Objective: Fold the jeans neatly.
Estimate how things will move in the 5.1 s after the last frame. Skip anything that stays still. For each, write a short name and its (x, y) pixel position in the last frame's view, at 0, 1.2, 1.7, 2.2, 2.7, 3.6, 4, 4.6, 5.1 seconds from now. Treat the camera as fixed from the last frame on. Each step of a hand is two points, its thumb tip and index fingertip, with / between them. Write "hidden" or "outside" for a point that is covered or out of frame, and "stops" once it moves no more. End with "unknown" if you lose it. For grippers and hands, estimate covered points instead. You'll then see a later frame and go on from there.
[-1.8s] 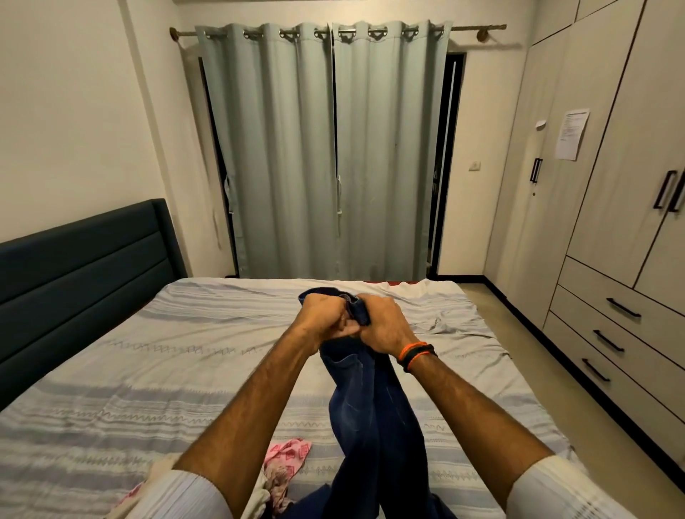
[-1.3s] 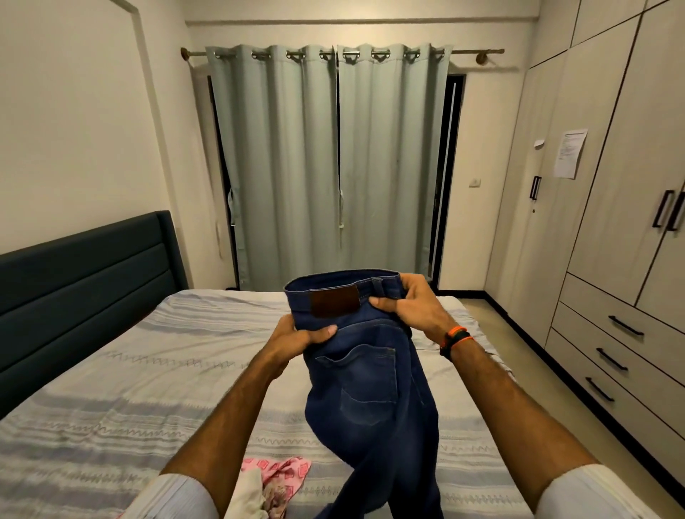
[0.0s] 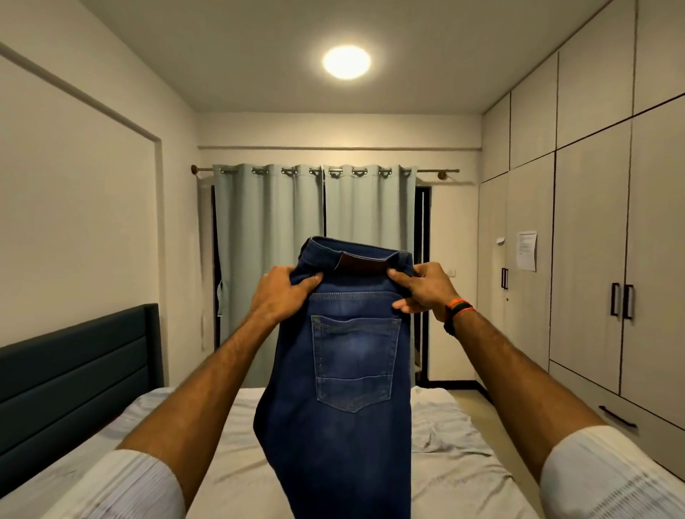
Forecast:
blue jeans: (345, 401) (361, 412) (363, 444) outside outside (384, 392) outside outside outside
left hand: (320, 271)/(310, 275) (319, 284)/(317, 293) (328, 315)/(324, 320) (342, 460)/(338, 461) (349, 480)/(341, 483) (363, 334)/(362, 333) outside outside outside
right hand: (386, 272)/(393, 282) (399, 267)/(401, 278) (408, 301)/(410, 314) (416, 442)/(419, 457) (409, 468)/(411, 481) (430, 335)/(428, 328) outside outside outside

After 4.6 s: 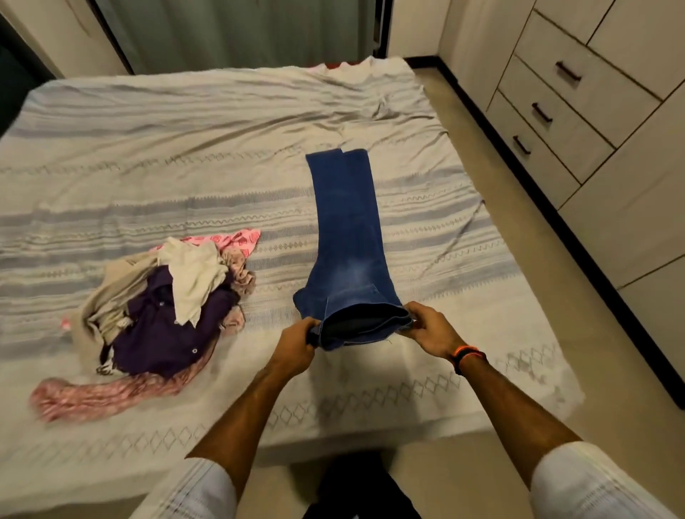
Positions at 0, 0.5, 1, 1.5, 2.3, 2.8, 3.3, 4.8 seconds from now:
blue jeans: (350, 255) (352, 282) (349, 294) (348, 280) (349, 301) (349, 301) (349, 301) (353, 229)
left hand: (310, 346)/(319, 333) (324, 408)/(334, 387) (335, 448)/(348, 416) (349, 421)/(340, 399) (354, 319)/(341, 308) (345, 248)/(335, 245) (334, 202)/(328, 201) (332, 180)/(330, 167)
right hand: (397, 332)/(398, 322) (413, 402)/(397, 388) (413, 432)/(396, 413) (405, 407)/(402, 387) (391, 310)/(391, 294) (382, 249)/(382, 240) (360, 201)/(362, 196) (365, 179)/(364, 170)

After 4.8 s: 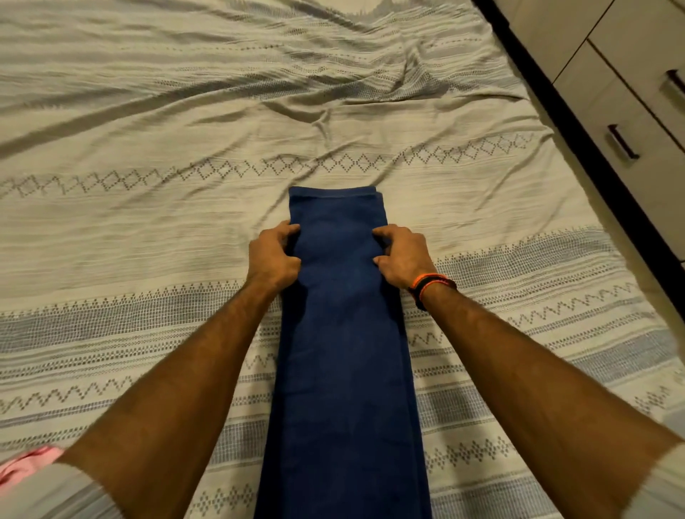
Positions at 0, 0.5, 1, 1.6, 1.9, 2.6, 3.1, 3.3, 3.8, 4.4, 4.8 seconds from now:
blue jeans: (345, 375) (344, 377) (344, 377) (344, 377) (344, 367) outside outside outside outside stops
left hand: (295, 263)/(293, 225) (331, 276)/(314, 232) (330, 275)/(315, 232) (325, 245)/(308, 214) (305, 231)/(299, 196) outside outside outside outside outside/(320, 423) (330, 493)/(303, 404)
right hand: (378, 261)/(375, 232) (344, 280)/(361, 238) (354, 344)/(399, 285) (359, 229)/(395, 213) (366, 221)/(364, 214) outside outside outside outside outside/(381, 419) (364, 490)/(387, 407)

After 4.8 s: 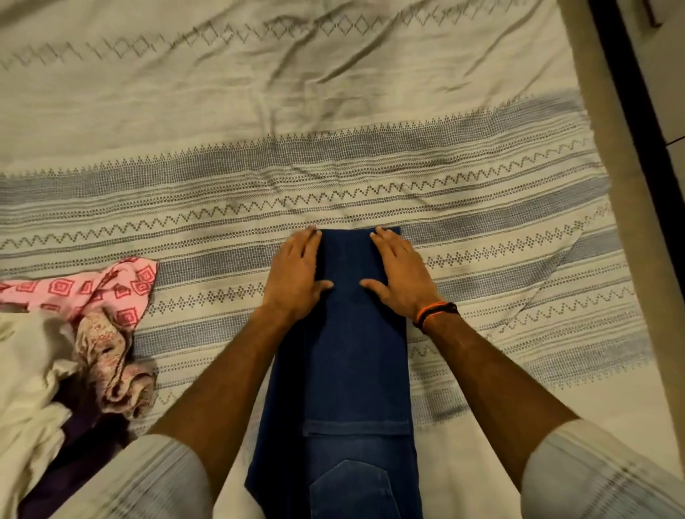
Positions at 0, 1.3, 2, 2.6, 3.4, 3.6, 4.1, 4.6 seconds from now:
blue jeans: (345, 385) (355, 489) outside outside outside outside outside outside
left hand: (335, 281)/(314, 226) outside outside outside outside/(318, 472) outside/(263, 515) outside outside
right hand: (358, 279)/(376, 230) outside outside outside outside/(377, 470) outside/(416, 494) outside/(407, 516) outside

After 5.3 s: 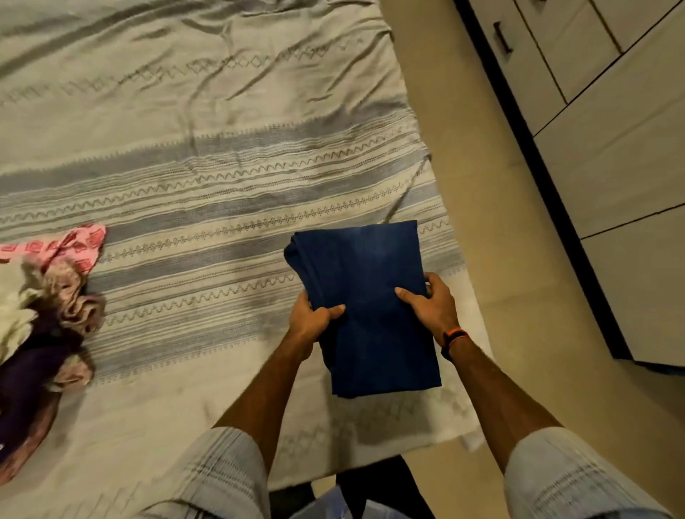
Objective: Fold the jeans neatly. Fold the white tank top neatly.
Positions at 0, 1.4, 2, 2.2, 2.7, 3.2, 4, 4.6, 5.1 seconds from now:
blue jeans: (367, 305) (385, 249) stops
white tank top: (15, 305) (15, 305) (15, 305) (15, 305) (15, 305) (14, 308) outside outside outside
left hand: (344, 304)/(320, 290) (336, 322)/(307, 305) outside outside outside outside outside outside outside
right hand: (396, 288)/(412, 278) (389, 304)/(394, 282) (116, 465)/(121, 431) (29, 474)/(34, 444) outside outside outside outside outside

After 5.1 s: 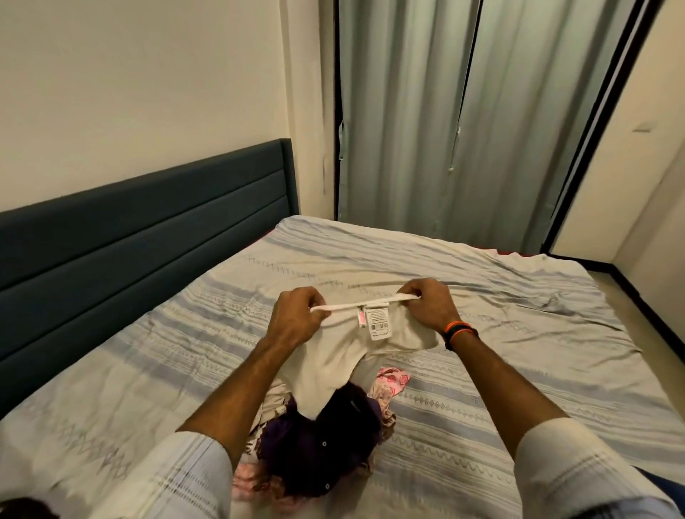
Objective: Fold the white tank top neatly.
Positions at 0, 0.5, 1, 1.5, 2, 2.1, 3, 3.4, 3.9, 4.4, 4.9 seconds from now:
white tank top: (342, 345) (370, 335) (454, 316) (497, 369) (538, 315) (540, 334) (524, 346) (549, 378) (509, 403) (506, 386) (503, 385)
left hand: (326, 308)/(323, 307) (313, 268)/(313, 264) (405, 224)/(397, 224) (573, 253)/(588, 252) (550, 314)/(531, 316) (542, 287)/(531, 300) (560, 329)/(545, 325) (538, 260)/(557, 265) (566, 315)/(549, 293) (536, 286)/(539, 283) (548, 278)/(535, 285)
right hand: (410, 303)/(397, 302) (468, 306)/(456, 299) (609, 250)/(599, 256) (555, 296)/(547, 279) (619, 218)/(628, 206) (598, 238)/(599, 230) (592, 248)/(576, 248) (562, 279)/(560, 294) (570, 274)/(598, 298) (570, 274)/(570, 284) (557, 273)/(555, 281)

